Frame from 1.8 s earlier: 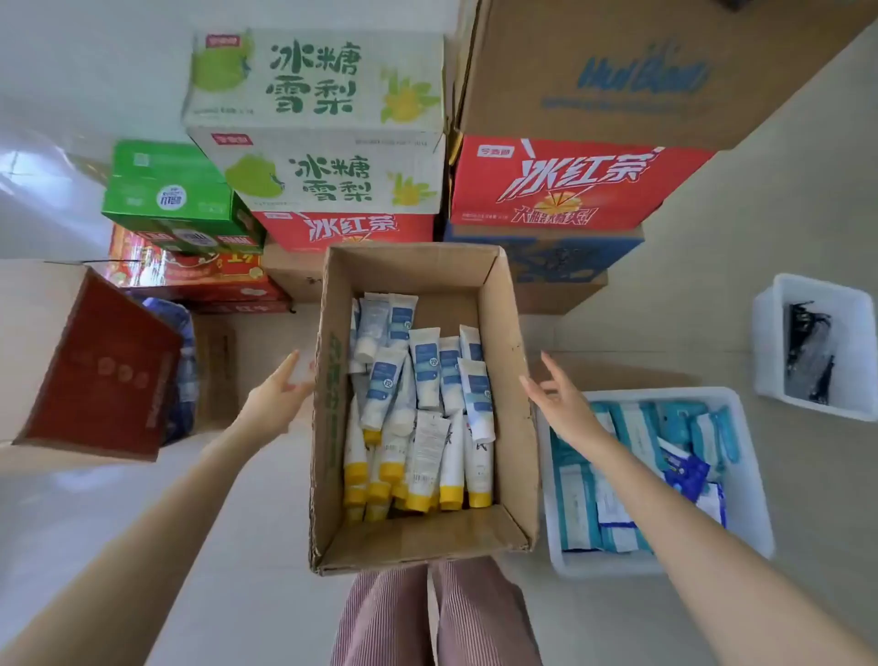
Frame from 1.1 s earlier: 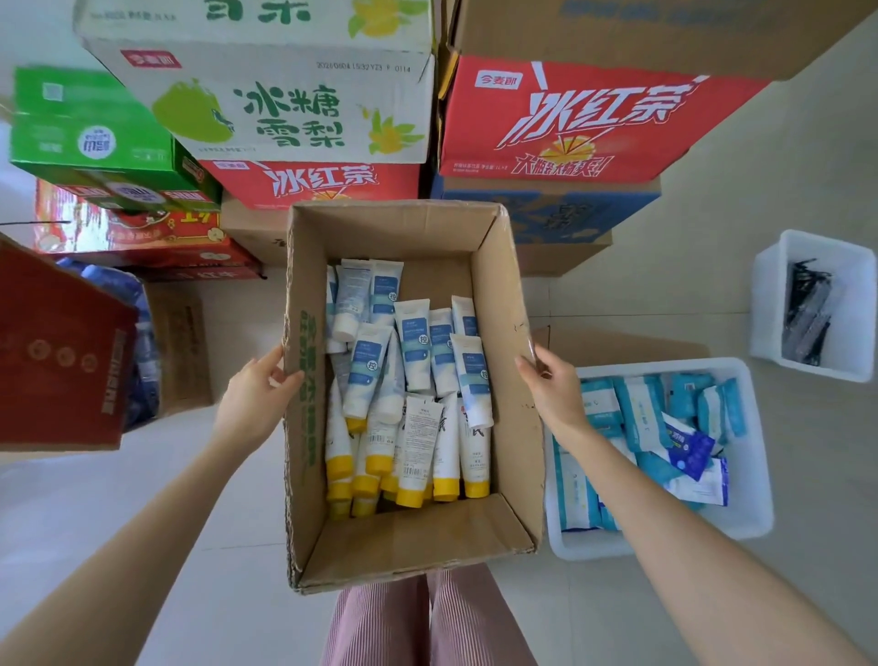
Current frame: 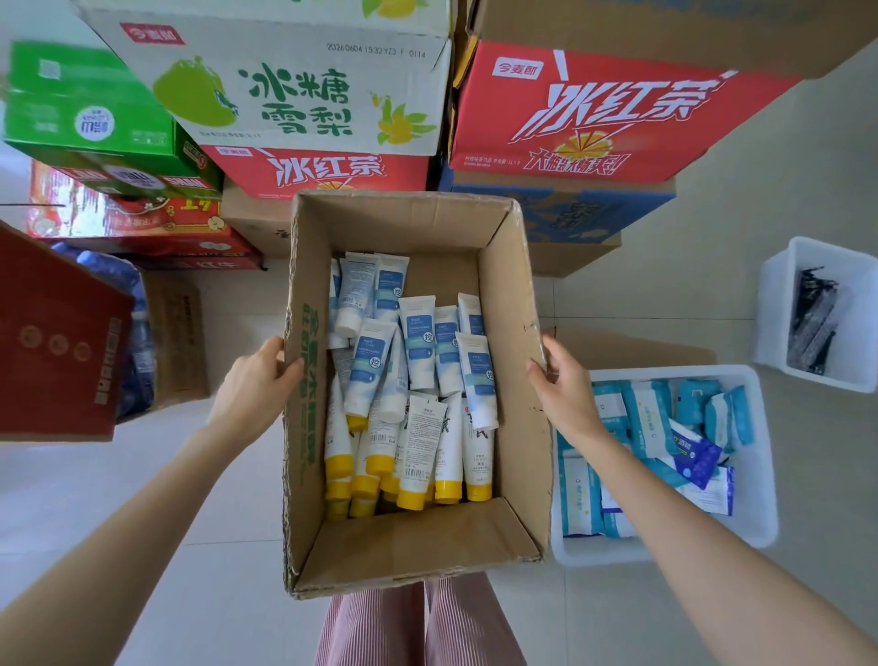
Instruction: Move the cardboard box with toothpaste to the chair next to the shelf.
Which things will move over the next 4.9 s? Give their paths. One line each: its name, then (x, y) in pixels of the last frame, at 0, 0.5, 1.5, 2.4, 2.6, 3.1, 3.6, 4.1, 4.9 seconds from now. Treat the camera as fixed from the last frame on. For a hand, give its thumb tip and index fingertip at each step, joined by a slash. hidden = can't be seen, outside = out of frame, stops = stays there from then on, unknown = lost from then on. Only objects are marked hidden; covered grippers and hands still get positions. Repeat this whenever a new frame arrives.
open cardboard box of toothpaste: (414, 391) (414, 393) (414, 409) outside outside outside outside outside outside
left hand: (299, 358)/(289, 364) (285, 372)/(299, 338) (216, 394)/(256, 355) outside outside outside outside outside outside
right hand: (524, 362)/(528, 333) (528, 364)/(530, 330) (594, 378)/(598, 329) outside outside outside unknown

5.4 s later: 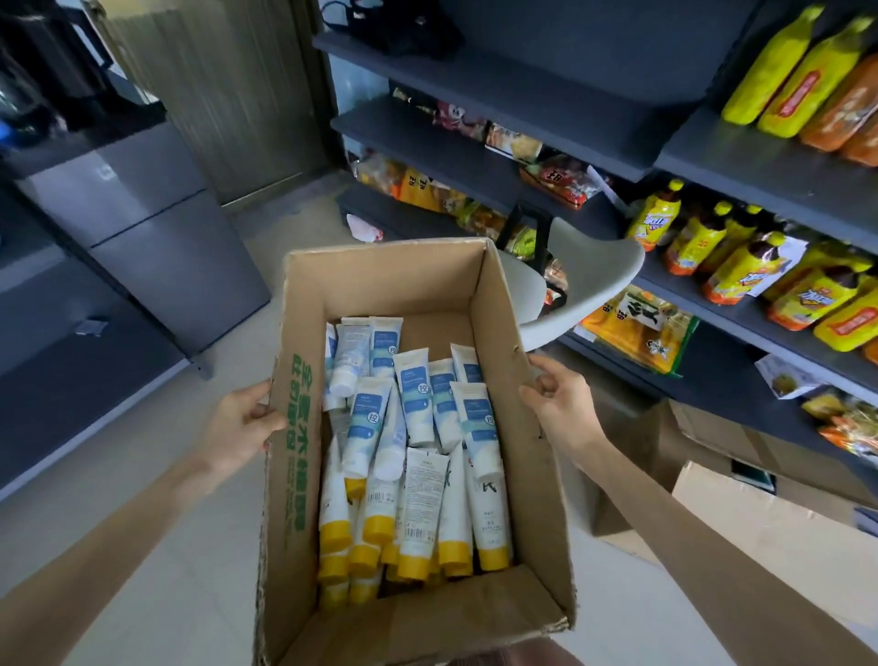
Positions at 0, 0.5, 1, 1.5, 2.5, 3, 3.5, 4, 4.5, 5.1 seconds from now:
open cardboard box of toothpaste: (409, 450) (359, 292) (381, 194) (440, 219) (443, 226) (449, 208) (448, 234) (478, 261) (478, 252) (480, 253)
left hand: (282, 419)/(299, 387) (263, 250)/(286, 225) (307, 155)/(318, 138) (347, 164)/(339, 155) (391, 216)/(395, 206) (409, 174)/(417, 168) (432, 186)/(446, 186) (475, 209)/(491, 213) (461, 205)/(481, 202) (433, 177)/(450, 183)
right hand: (524, 387)/(521, 354) (454, 250)/(457, 229) (456, 166)/(458, 151) (491, 199)/(484, 191) (502, 214)/(505, 211) (501, 211)/(505, 207) (470, 261)/(485, 258) (488, 292)/(506, 297) (481, 283)/(496, 295) (426, 247)/(437, 256)

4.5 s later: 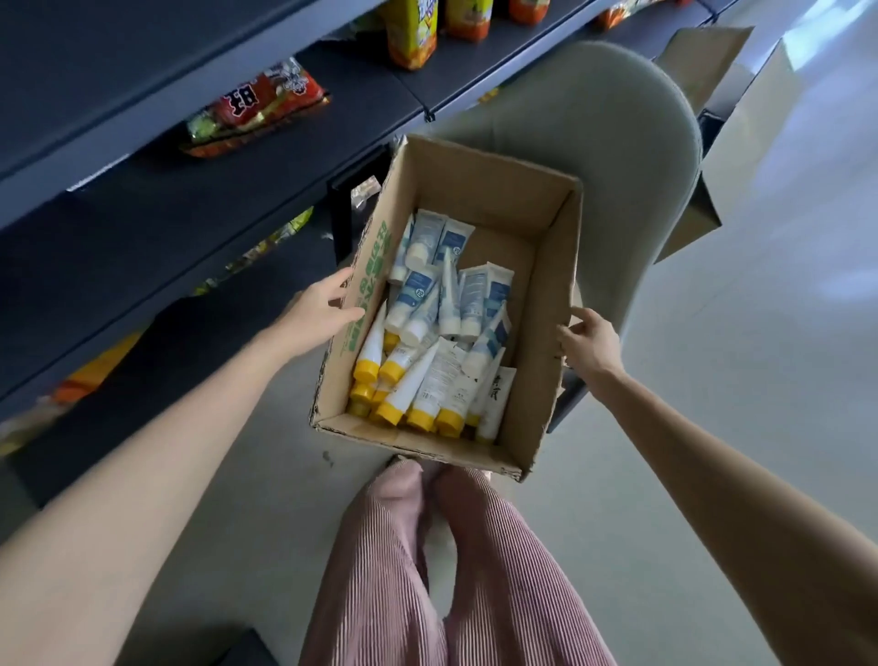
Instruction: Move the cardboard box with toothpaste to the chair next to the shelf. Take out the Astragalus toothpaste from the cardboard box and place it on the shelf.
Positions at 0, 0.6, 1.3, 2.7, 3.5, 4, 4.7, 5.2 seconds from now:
white Astragalus toothpaste tube with yellow cap: (409, 383) (409, 383) (407, 382) (369, 353) (309, 331) (303, 326) (292, 327) (237, 309)
white Astragalus toothpaste tube with yellow cap: (438, 384) (438, 384) (438, 384) (438, 384) (438, 384) (437, 386) (420, 385) (419, 329)
left hand: (363, 308)/(352, 264) (286, 354)/(298, 316) (279, 350)/(299, 323) (338, 362)/(344, 327) (313, 360)/(309, 320) (300, 355)/(310, 328) (302, 360)/(299, 327) (246, 343)/(249, 308)
right hand: (559, 326)/(568, 306) (462, 405)/(467, 384) (392, 375)/(405, 378) (363, 372)/(365, 344) (429, 358)/(436, 346) (418, 380)/(456, 339) (406, 374)/(426, 363) (404, 323)/(412, 311)

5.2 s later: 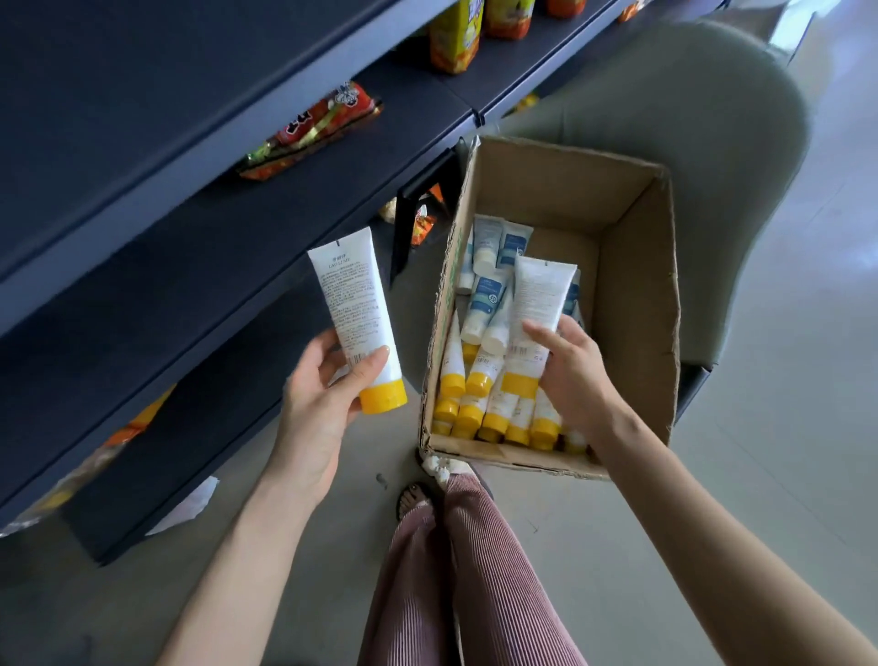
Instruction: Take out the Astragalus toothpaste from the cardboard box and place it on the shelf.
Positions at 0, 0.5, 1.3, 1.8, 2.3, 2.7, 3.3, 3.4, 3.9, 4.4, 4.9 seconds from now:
white Astragalus toothpaste tube with yellow cap: (359, 321) outside hidden hidden hidden hidden hidden hidden hidden hidden hidden
white Astragalus toothpaste tube with yellow cap: (535, 327) (273, 81) hidden hidden hidden hidden hidden hidden hidden hidden hidden
left hand: (386, 357)/(368, 319) outside unknown
right hand: (521, 322)/(520, 308) (335, 55)/(243, 20) unknown

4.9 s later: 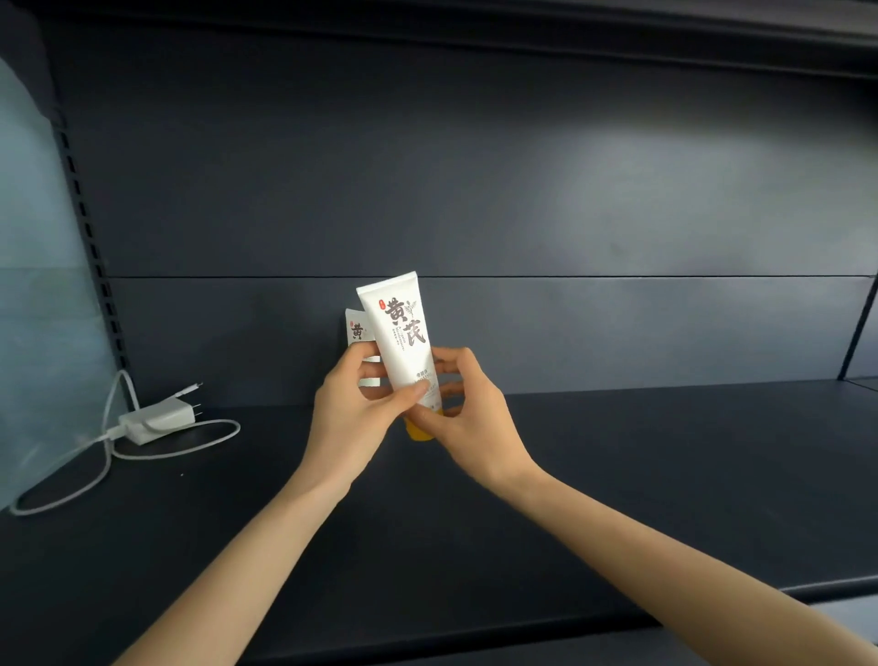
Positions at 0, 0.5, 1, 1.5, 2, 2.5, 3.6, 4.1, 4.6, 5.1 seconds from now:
left hand: (423, 382)/(395, 344) (326, 417)/(299, 355) (275, 446)/(254, 394) (272, 455)/(260, 400) (320, 468)/(308, 406) (380, 538)/(339, 430) outside outside outside outside
right hand: (401, 401)/(423, 354) (384, 389)/(404, 352) (396, 391)/(416, 363) (404, 365)/(428, 353) (522, 438)/(555, 393) (776, 572)/(799, 474) unknown

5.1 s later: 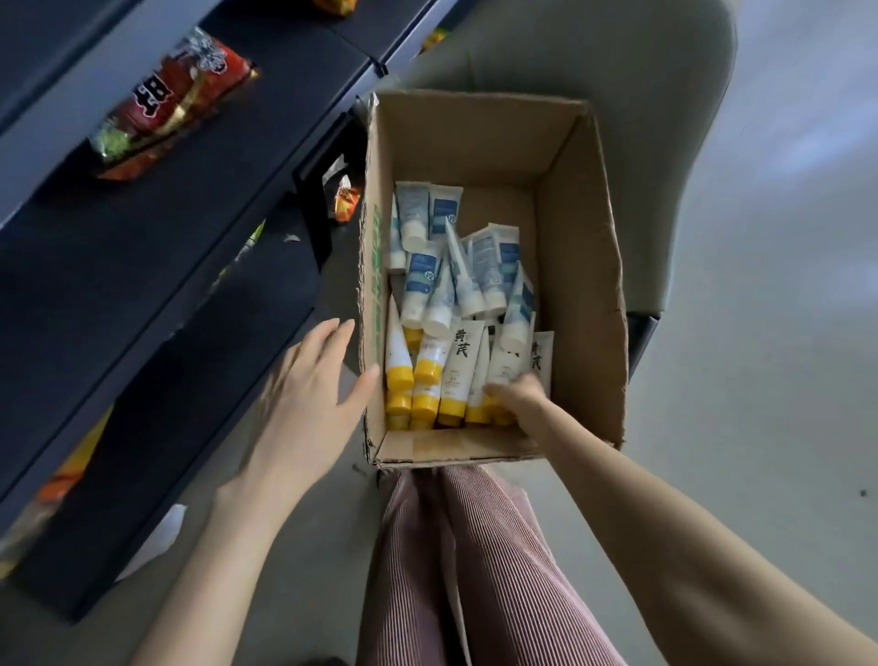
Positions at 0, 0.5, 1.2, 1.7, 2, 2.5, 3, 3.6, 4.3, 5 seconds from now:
white Astragalus toothpaste tube with yellow cap: (503, 373) (421, 323) (326, 335) (306, 353) (303, 350) (300, 351) (280, 364) outside hidden hidden
white Astragalus toothpaste tube with yellow cap: (461, 371) (461, 371) (461, 371) (461, 371) (456, 368) (457, 369) (468, 345) (265, 193) hidden hidden
left hand: (373, 359)/(348, 306) (394, 328)/(379, 288) (335, 332)/(328, 315) (318, 348)/(310, 334) (313, 347)/(305, 332) (310, 346)/(301, 332) (293, 357)/(280, 342) outside unknown
right hand: (481, 387)/(502, 383) (411, 375)/(422, 340) (413, 373)/(422, 350) (459, 361)/(481, 340) (442, 357)/(464, 342) (450, 355)/(460, 343) (473, 341)/(474, 332) (266, 142)/(235, 139) unknown

